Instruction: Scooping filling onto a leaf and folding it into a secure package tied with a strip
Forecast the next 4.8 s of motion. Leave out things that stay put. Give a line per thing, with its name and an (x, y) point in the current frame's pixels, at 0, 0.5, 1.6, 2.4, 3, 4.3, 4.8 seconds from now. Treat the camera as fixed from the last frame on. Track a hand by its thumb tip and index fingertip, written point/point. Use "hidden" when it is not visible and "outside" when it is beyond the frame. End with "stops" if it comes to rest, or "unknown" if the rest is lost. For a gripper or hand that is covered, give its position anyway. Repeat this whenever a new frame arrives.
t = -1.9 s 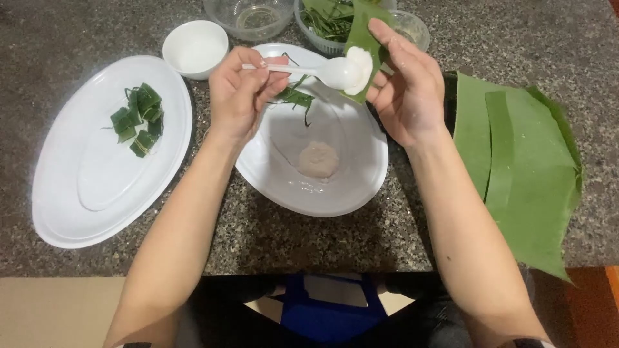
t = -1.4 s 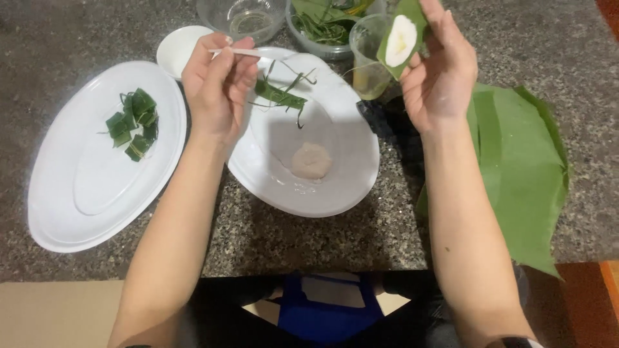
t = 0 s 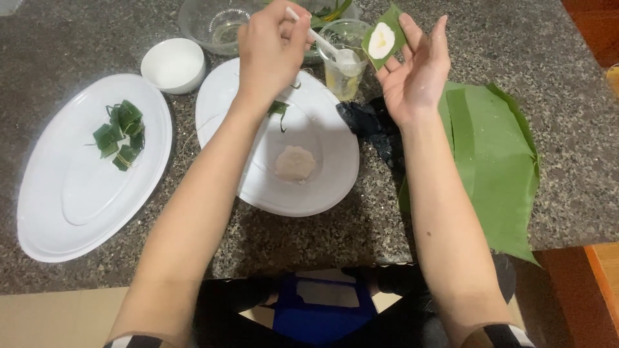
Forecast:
white plastic spoon: (323, 42) (311, 42) (317, 41) (279, 61) (270, 74) hidden (269, 103)
banana leaf wrapper with white filling: (383, 38) (384, 39) (383, 39) (339, 54) (325, 63) (318, 66) (309, 71)
left hand: (304, 16)/(308, 25) (289, 23)/(294, 24) (294, 17)/(299, 25) (239, 68)/(237, 67) (239, 82)/(237, 82) unknown
right hand: (444, 23)/(399, 16) (447, 24)/(400, 18) (448, 22)/(398, 18) (403, 28)/(345, 25) (395, 36)/(329, 36) (371, 44)/(322, 40) (360, 45)/(314, 44)

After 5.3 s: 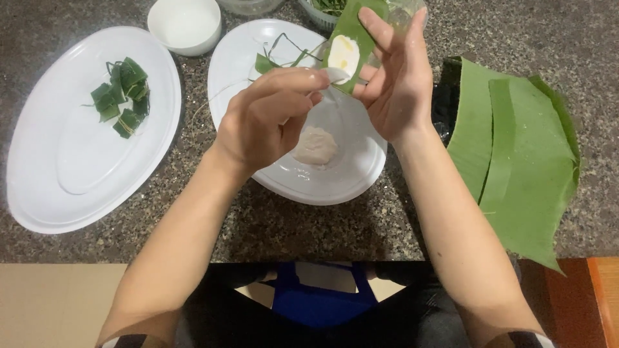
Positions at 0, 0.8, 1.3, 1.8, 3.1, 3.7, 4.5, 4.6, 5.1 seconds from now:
white plastic spoon: (327, 77) (302, 76) (302, 77) hidden (296, 112) (294, 114) (312, 159) (313, 157) (274, 138)
banana leaf wrapper with white filling: (350, 45) (332, 64) (331, 60) (350, 51) (337, 58) (312, 84) (333, 67) (334, 66) (326, 72)
left hand: (308, 96)/(306, 116) (302, 78)/(299, 66) (305, 77)/(301, 62) (298, 127)/(293, 107) (289, 123)/(292, 127) (287, 112)/(286, 102) (321, 166)/(315, 174) (318, 166)/(316, 177) (246, 129)/(276, 117)
right hand: (422, 19)/(360, 13) (400, 26)/(337, 35) (396, 27)/(336, 32) (421, 22)/(358, 17) (405, 24)/(344, 27) (356, 43)/(313, 54) (386, 32)/(344, 32) (388, 31)/(342, 34) (386, 29)/(325, 43)

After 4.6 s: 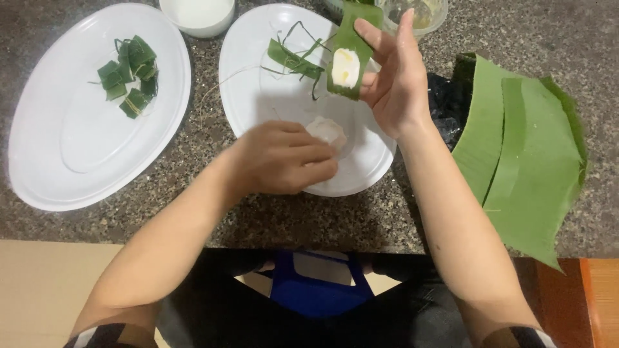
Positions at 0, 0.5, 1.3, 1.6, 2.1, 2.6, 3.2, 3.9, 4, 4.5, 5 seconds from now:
white plastic spoon: (324, 147) (284, 126) stops
banana leaf wrapper with white filling: (351, 54) (344, 60) (322, 65) (323, 52) (332, 34) (320, 51) (328, 46) (314, 61) (313, 62) (311, 72) (316, 75)
left hand: (330, 155)/(327, 166) (257, 115)/(288, 105) (315, 102)/(307, 99) (316, 86)/(308, 87) (318, 70)/(295, 56) (307, 81)/(303, 70) (307, 69)/(303, 66) (303, 61)/(302, 62) (304, 63)/(303, 65) (305, 77)/(304, 81) (311, 84)/(312, 75)
right hand: (412, 19)/(360, 23) (411, 17)/(344, 31) (381, 31)/(323, 37) (322, 95)/(325, 32) (331, 76)/(340, 17) (325, 86)/(338, 15) (331, 71)/(349, 8) (317, 84)/(334, 17) stops

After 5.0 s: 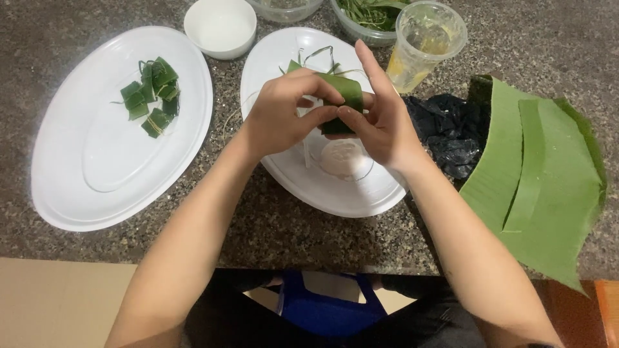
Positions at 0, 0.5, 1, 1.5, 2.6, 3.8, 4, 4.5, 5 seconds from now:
banana leaf wrapper with white filling: (341, 102) (342, 104) (341, 103) (344, 107) (344, 110) (340, 101) (377, 74) (385, 68) (376, 73)
tangle of green leaf scraps: (302, 66) (302, 66) (302, 66) (302, 66) (302, 66) (302, 66) (302, 66) (302, 66) (316, 84)
left hand: (336, 110)/(337, 101) (335, 110)/(336, 105) (333, 121)/(331, 116) (336, 115)/(334, 111) (334, 105)/(348, 105) (332, 88)/(329, 95) (318, 87)/(317, 81) (296, 99)/(311, 109) (313, 107)/(310, 106)
right hand: (341, 109)/(363, 45) (331, 130)/(351, 51) (329, 130)/(343, 56) (332, 126)/(341, 58) (358, 103)/(345, 63) (349, 95)/(345, 88) (388, 70)/(384, 64) (395, 66)/(392, 69) (385, 71)/(381, 66)

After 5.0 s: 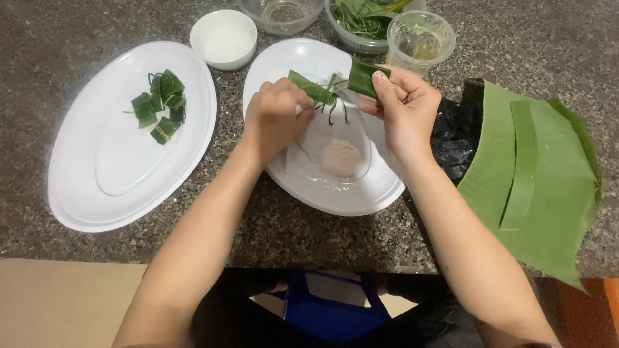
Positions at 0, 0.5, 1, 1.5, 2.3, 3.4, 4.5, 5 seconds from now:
banana leaf wrapper with white filling: (368, 78) (365, 80) (366, 80) (364, 80) (360, 82) (350, 90) (324, 115) (314, 129)
thin pale tying strip: hidden hidden hidden hidden hidden hidden (286, 76) (322, 110)
left hand: (311, 113)/(309, 112) (296, 73)/(298, 76) (274, 60)/(276, 48) (261, 50)/(265, 24) (289, 123)/(272, 121) (277, 129)/(257, 116) (279, 69)/(283, 74) (310, 97)/(311, 99)
right hand: (375, 76)/(373, 71) (374, 77)/(370, 74) (374, 78)/(370, 73) (371, 79)/(368, 72) (368, 80)/(365, 72) (358, 87)/(355, 80) (335, 110)/(329, 102) (328, 122)/(321, 118)

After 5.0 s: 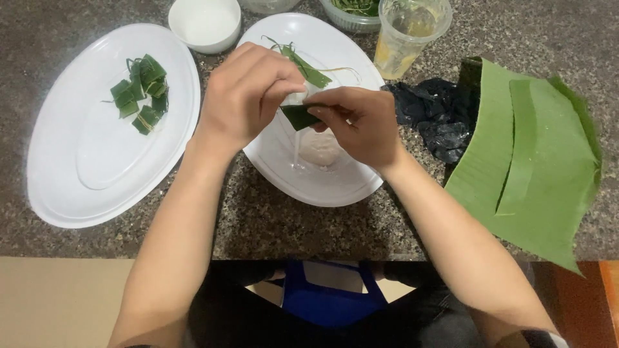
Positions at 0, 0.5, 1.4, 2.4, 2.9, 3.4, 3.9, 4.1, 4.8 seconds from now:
banana leaf wrapper with white filling: (302, 115) (310, 109) (342, 70) (362, 62) (326, 97) (321, 106) (315, 82) (306, 69) (323, 86)
thin pale tying strip: (306, 94) (317, 97) (334, 76) (345, 92) (322, 87) (321, 96) (315, 80) (310, 74) (321, 80)
left hand: (293, 79)/(296, 82) (304, 82)/(305, 95) (312, 92)/(309, 96) (321, 98)/(320, 102) (307, 78)/(306, 84) (317, 91)/(314, 96) (293, 70)/(297, 75) (285, 64)/(289, 66) (308, 77)/(307, 82)
right hand: (316, 107)/(309, 102) (326, 95)/(319, 98) (356, 66)/(354, 64) (370, 56)/(368, 59) (337, 85)/(330, 89) (326, 96)/(321, 94) (329, 84)/(330, 104) (328, 86)/(327, 103) (331, 88)/(327, 91)

